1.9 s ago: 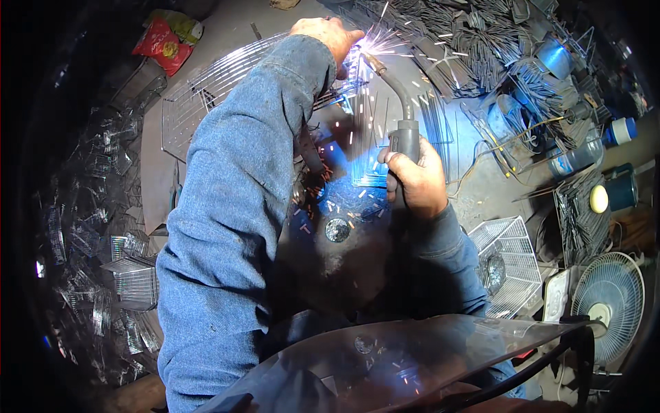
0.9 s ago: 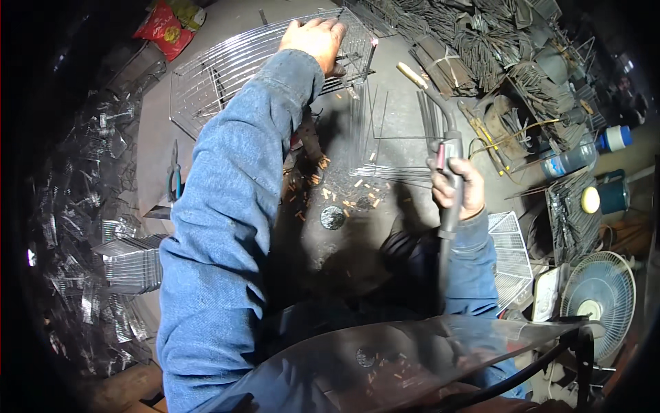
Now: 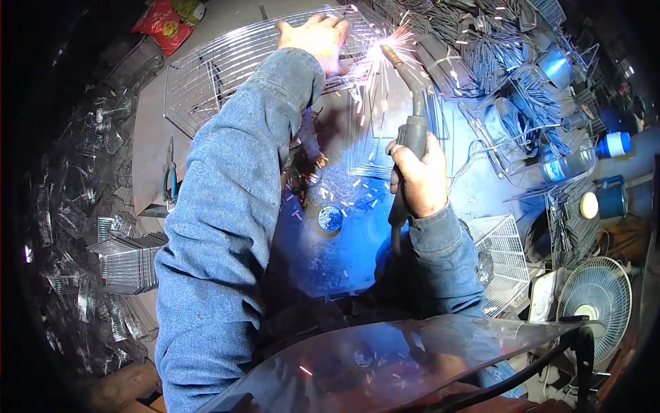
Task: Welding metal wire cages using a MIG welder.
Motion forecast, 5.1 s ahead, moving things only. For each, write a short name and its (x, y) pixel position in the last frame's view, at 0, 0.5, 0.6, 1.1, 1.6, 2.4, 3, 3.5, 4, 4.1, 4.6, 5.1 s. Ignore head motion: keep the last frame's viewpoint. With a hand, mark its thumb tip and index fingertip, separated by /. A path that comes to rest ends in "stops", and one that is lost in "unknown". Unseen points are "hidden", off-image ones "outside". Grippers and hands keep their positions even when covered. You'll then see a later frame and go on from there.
MIG welding torch: (415, 132) (415, 131) (415, 131) (435, 140) (403, 146) (401, 146) (394, 148) (349, 269) stops
long curved wire cage: (258, 62) (256, 62) (255, 62) (265, 61) (265, 55) (264, 52) (270, 61) (225, 50) (240, 59) (242, 65) (268, 81) (251, 82)
small wire grid end panel: hidden hidden hidden hidden hidden hidden hidden hidden hidden (478, 257) (393, 174) (273, 134)
rotating metal rod jig: hidden hidden hidden hidden hidden hidden hidden (245, 84) (242, 103) (244, 103) (247, 159) hidden
left hand: (345, 64)/(346, 24) (345, 65)/(347, 21) (344, 65)/(348, 21) (325, 72)/(329, 17) (331, 68)/(329, 24) (314, 59)/(321, 20) (327, 69)/(324, 19) (168, 26)/(178, 17) (212, 43)/(203, 36) (226, 43)/(215, 35) (361, 208)/(363, 177) (251, 119)/(263, 90)
right hand: (400, 147)/(403, 144) (401, 147)/(403, 142) (400, 149)/(404, 142) (433, 146)/(425, 138) (405, 156)/(392, 155) (402, 158)/(390, 157) (386, 169)/(391, 167) (484, 264)/(480, 258) (473, 268)/(472, 268) (491, 268)/(491, 267) (388, 224)/(389, 194) (313, 144)/(321, 137)

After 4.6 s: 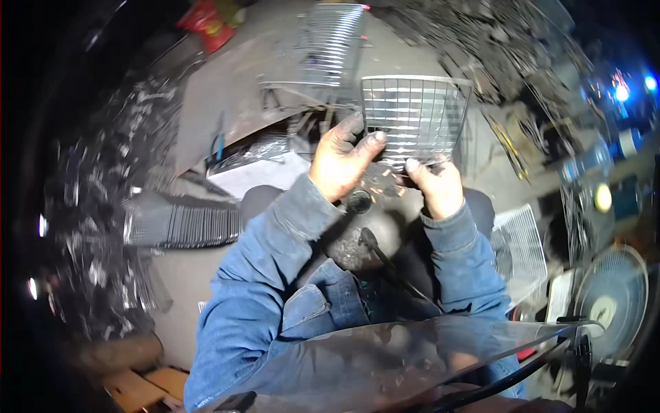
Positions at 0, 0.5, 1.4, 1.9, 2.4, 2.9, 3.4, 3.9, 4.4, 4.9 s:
MIG welding torch: (379, 253) (379, 253) (379, 253) (372, 230) (380, 173) (409, 174) (409, 172) (406, 172) (407, 172) (413, 162)
long curved wire cage: (325, 46) (310, 51) (321, 55) (321, 65) (327, 72) (326, 78) (328, 75) (328, 73) (330, 71) (326, 60)
small wire grid end panel: (412, 122) (321, 96) (339, 104) (321, 109) (309, 105) (312, 106) stops
left hand: (388, 139)/(390, 121) (305, 82)/(315, 62) (344, 95)/(341, 58) (318, 100)/(322, 61) (310, 98)/(317, 60) (307, 100)/(313, 61) stops
right hand: (410, 166)/(411, 148) (351, 107)/(357, 103) (364, 114)/(370, 113) (359, 223)/(372, 214) (380, 193)/(372, 172) (410, 190)/(402, 193) (408, 190)/(401, 191) (403, 192)/(399, 192) (404, 194)/(398, 190) (406, 194)/(401, 174)

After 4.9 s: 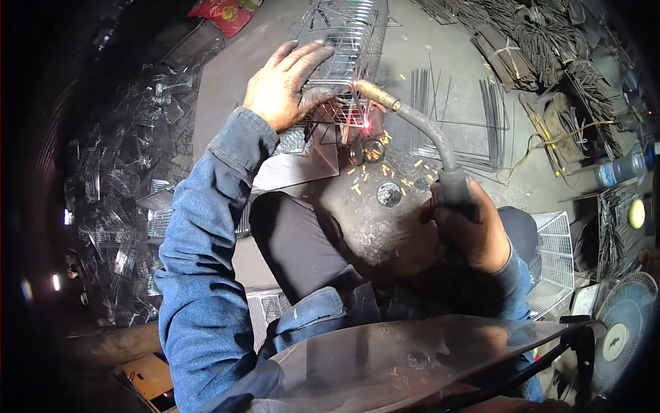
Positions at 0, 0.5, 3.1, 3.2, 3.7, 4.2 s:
MIG welding torch: (452, 184) (447, 178) (415, 203) (417, 184) (502, 76) (497, 77)
long curved wire cage: (345, 46) (343, 40) hidden hidden (353, 26) (346, 26)
small wire grid end panel: (336, 104) hidden hidden hidden (437, 27) (437, 27)
left hand: (330, 95)/(330, 49) (329, 93)/(320, 56) (436, 16)/(444, 7) (407, 29)/(424, 7) (409, 39)/outside (414, 38)/outside
right hand: (439, 217)/(436, 190) (436, 211)/(433, 186) (414, 206)/(419, 215) (425, 194)/(427, 197) (493, 106)/(496, 97) (483, 108)/(487, 102)

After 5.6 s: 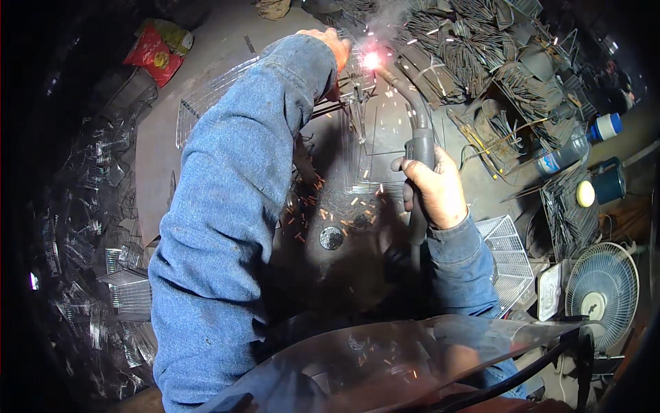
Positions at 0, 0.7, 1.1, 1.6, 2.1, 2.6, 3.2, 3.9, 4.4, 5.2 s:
MIG welding torch: (421, 145) (423, 144) (428, 164) (422, 162) (422, 161) (430, 164) (423, 163) (433, 161) (462, 189) hidden
long curved wire cage: (268, 83) (264, 87) (275, 86) (275, 84) (276, 82) (276, 82) (270, 82) (275, 83) (269, 88) (263, 128)
left hand: (336, 84)/(342, 43) (330, 94)/(338, 48) (326, 93)/(333, 47) (327, 63)/(330, 40) (327, 92)/(334, 48) (326, 94)/(335, 47) (331, 86)/(328, 49) (324, 94)/(333, 46) (247, 113)/(252, 79) (160, 165)/(157, 152)
right hand: (408, 164)/(410, 155) (411, 162)/(412, 153) (421, 182)/(415, 179) (414, 181)/(409, 180) (414, 178)/(410, 174) (422, 182)/(416, 174) (415, 182)/(407, 179) (425, 177)/(419, 170) (465, 224)/(443, 214) (405, 153)/(400, 153)

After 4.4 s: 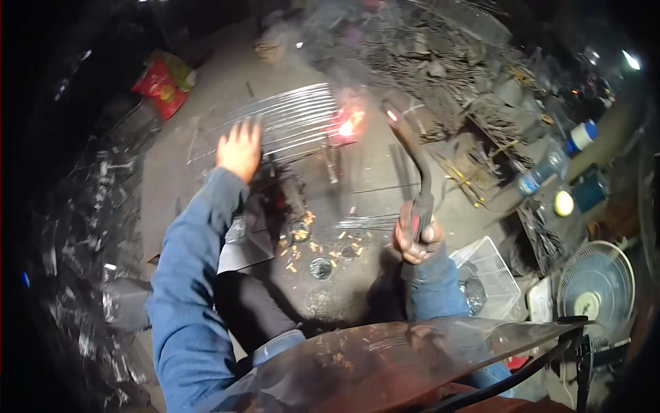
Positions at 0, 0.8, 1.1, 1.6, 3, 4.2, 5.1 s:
MIG welding torch: (424, 201) hidden hidden hidden hidden (332, 318) (332, 318)
long curved wire cage: (273, 126) (269, 154) hidden hidden hidden hidden hidden
long curved wire cage: hidden hidden hidden (128, 301) (263, 121) (259, 136) (259, 136)
rotating metal rod jig: hidden (234, 199) (234, 199) (234, 199) (234, 199) (287, 180) (277, 177)
left hand: (255, 145)/(260, 117) (185, 173)/(183, 164) unknown
right hand: (430, 231)/(411, 225) (387, 185)/(384, 186) (389, 192)/(386, 193) (382, 281)/(386, 281) (363, 97)/(362, 113) (337, 178)/(343, 172) (372, 132)/(385, 123)

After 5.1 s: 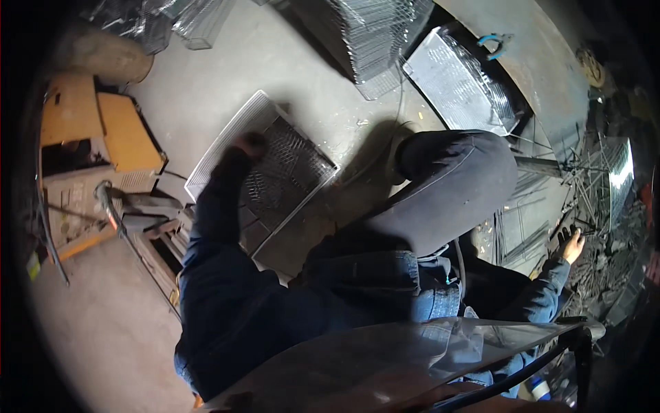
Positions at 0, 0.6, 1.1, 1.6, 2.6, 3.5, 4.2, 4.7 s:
MIG welding torch: (456, 251) (456, 251) (456, 251) (456, 251) hidden (464, 244) (578, 305) (579, 303)
small wire grid end panel: (280, 165) (512, 165) (550, 237) (576, 227) (576, 203) (579, 201) (579, 196) (579, 190)
left hand: (266, 147)/(264, 149) (519, 154)/(519, 139) (564, 233)/(582, 221) (551, 235)/(585, 222) (582, 205)/(606, 201) (582, 196)/(604, 196) (581, 190)/(604, 189) (579, 186)/(599, 180)
right hand: (579, 226)/(580, 230) (558, 228)/(571, 218) (565, 244)/(557, 225) (572, 246)/(569, 241) (567, 218)/(567, 219) (448, 235)/(451, 228) (547, 301)/(548, 288) (547, 298)/(549, 284)

